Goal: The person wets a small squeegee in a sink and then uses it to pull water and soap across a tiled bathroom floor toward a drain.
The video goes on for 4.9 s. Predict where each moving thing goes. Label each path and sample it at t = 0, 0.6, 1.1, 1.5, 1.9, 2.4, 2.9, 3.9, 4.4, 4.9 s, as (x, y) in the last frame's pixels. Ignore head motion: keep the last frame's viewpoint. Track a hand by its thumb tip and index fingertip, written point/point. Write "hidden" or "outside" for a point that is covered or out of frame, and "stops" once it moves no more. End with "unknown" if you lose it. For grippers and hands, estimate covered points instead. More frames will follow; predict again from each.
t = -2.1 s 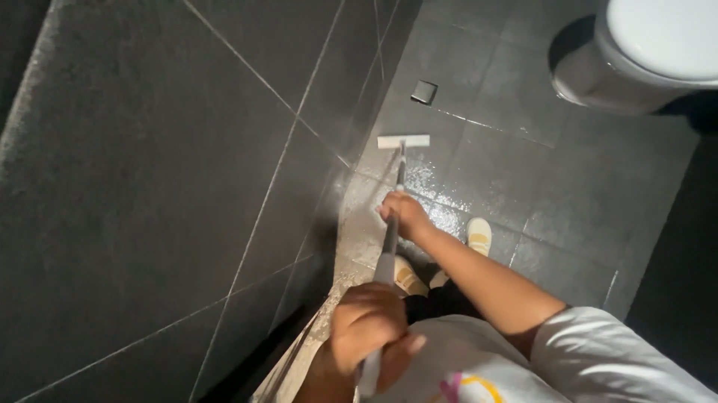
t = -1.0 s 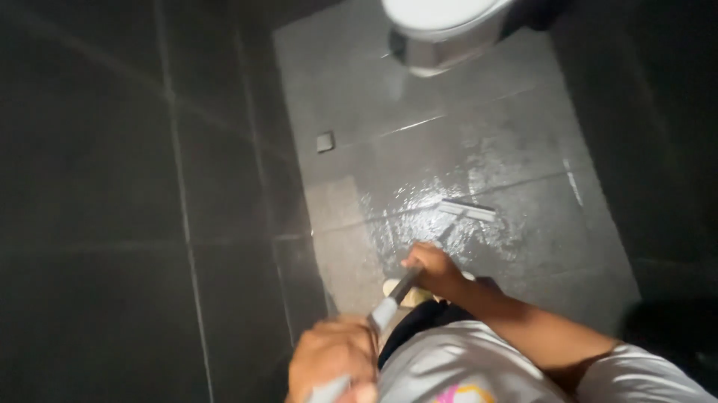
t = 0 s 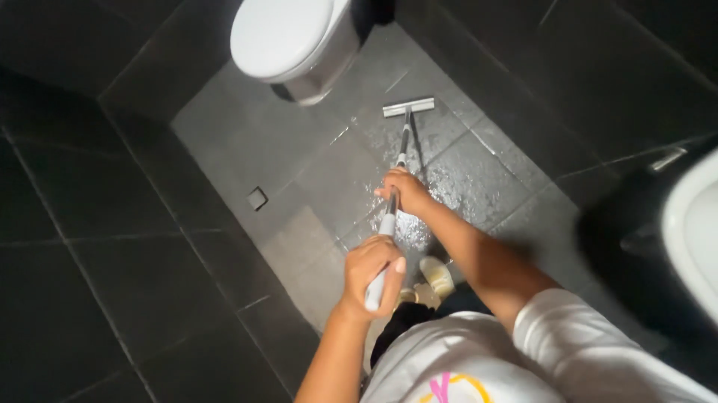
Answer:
long-handled floor squeegee: (392, 205) (417, 201) (431, 236) (445, 209) (458, 245) (500, 293) (488, 298) (507, 345) (514, 346) outside
left hand: (403, 262)/(401, 269) (432, 261)/(433, 263) (441, 316)/(447, 313) (468, 282)/(477, 281) (478, 336)/(496, 335) outside outside outside outside outside
right hand: (380, 195)/(392, 195) (401, 188)/(413, 189) (416, 216)/(429, 223) (426, 194)/(432, 201) (439, 221)/(451, 229) (474, 251)/(479, 260) (466, 256)/(477, 261) (487, 300)/(493, 306) (485, 285)/(494, 291) (450, 359)/(458, 367)

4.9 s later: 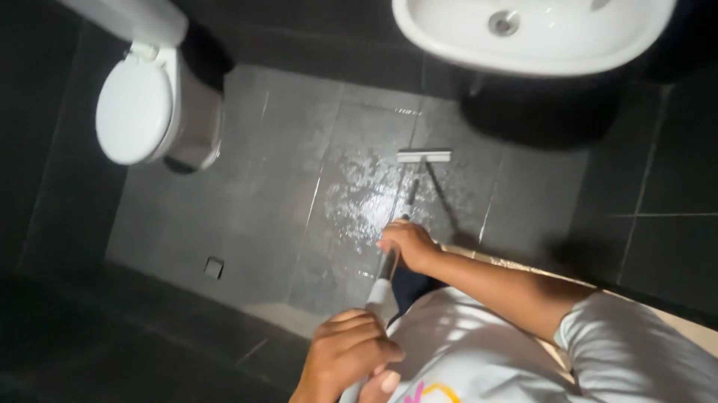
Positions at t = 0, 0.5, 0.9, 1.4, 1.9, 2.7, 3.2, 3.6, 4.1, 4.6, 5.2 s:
long-handled floor squeegee: (387, 266) (373, 227) (358, 232) (367, 286) (350, 257) (353, 354) (328, 370) outside outside outside outside
left hand: (393, 367)/(388, 359) (389, 294)/(389, 291) (377, 288)/(374, 289) (375, 366)/(373, 365) (369, 307)/(368, 307) outside outside outside outside outside outside
right hand: (384, 246)/(394, 248) (363, 215)/(372, 218) (348, 226)/(356, 226) (364, 276)/(375, 272) (346, 252)/(351, 249) (362, 326)/(369, 319) (330, 342)/(334, 331) outside outside outside (352, 387)/(356, 377)

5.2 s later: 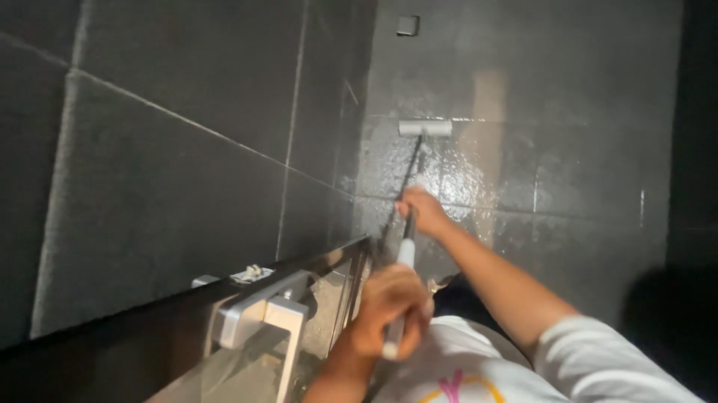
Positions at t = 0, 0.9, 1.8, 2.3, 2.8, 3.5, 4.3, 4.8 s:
long-handled floor squeegee: (409, 228) (428, 257) (554, 394) (623, 356) (647, 371) (629, 395) outside outside
left hand: (432, 314)/(431, 309) (440, 357)/(441, 349) outside outside outside outside outside outside
right hand: (398, 209)/(407, 211) (415, 231)/(422, 234) (499, 330)/(511, 343) (556, 289)/(563, 299) (599, 293)/(594, 305) (600, 326)/(593, 324) (561, 362)/(564, 370) (568, 375)/(569, 378)

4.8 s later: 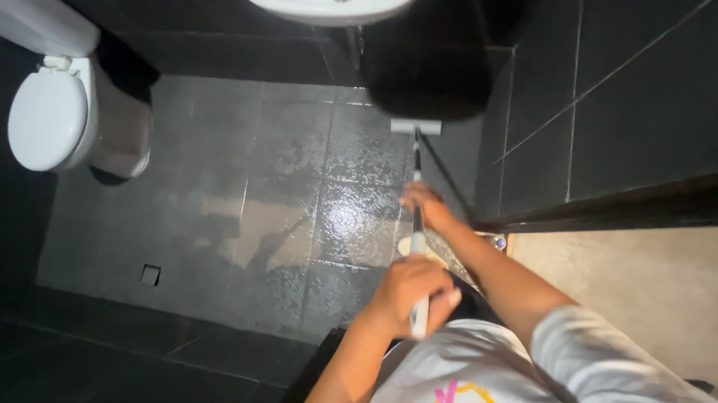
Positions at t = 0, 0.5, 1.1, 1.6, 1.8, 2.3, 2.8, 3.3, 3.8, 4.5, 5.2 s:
long-handled floor squeegee: (417, 222) (413, 240) (417, 203) (360, 169) (370, 191) (294, 218) (230, 249) (237, 276) (197, 253) (168, 200) (163, 190)
left hand: (455, 294)/(446, 293) (440, 330)/(429, 318) (437, 267)/(424, 262) (394, 197)/(391, 194) (387, 236)/(379, 228) (314, 267)/(297, 263) (176, 313)/(180, 310) (177, 349)/(180, 346) (107, 288)/(113, 292) (90, 219)/(99, 229) (87, 196)/(85, 194)
right hand: (405, 201)/(407, 200) (403, 225)/(408, 221) (411, 196)/(416, 193) (352, 174)/(355, 172) (372, 195)/(372, 193) (299, 218)/(303, 215) (258, 232)/(264, 230) (259, 249)/(269, 255) (232, 250)/(243, 248) (208, 205)/(213, 202) (205, 198)/(216, 195)

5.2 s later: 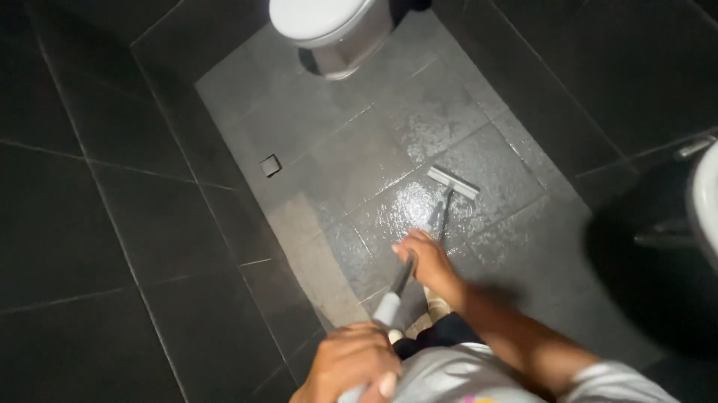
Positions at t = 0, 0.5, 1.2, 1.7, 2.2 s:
long-handled floor squeegee: (402, 276) (392, 263) (330, 276) (287, 236) (258, 241)
left hand: (395, 375)/(394, 368) (402, 365)/(397, 355) (288, 375)/(286, 370) (241, 299)/(241, 295) (196, 300)/(193, 307)
right hand: (400, 251)/(410, 255) (387, 245)/(395, 245) (348, 255)/(356, 255) (305, 216)/(313, 217) (282, 223)/(290, 224)

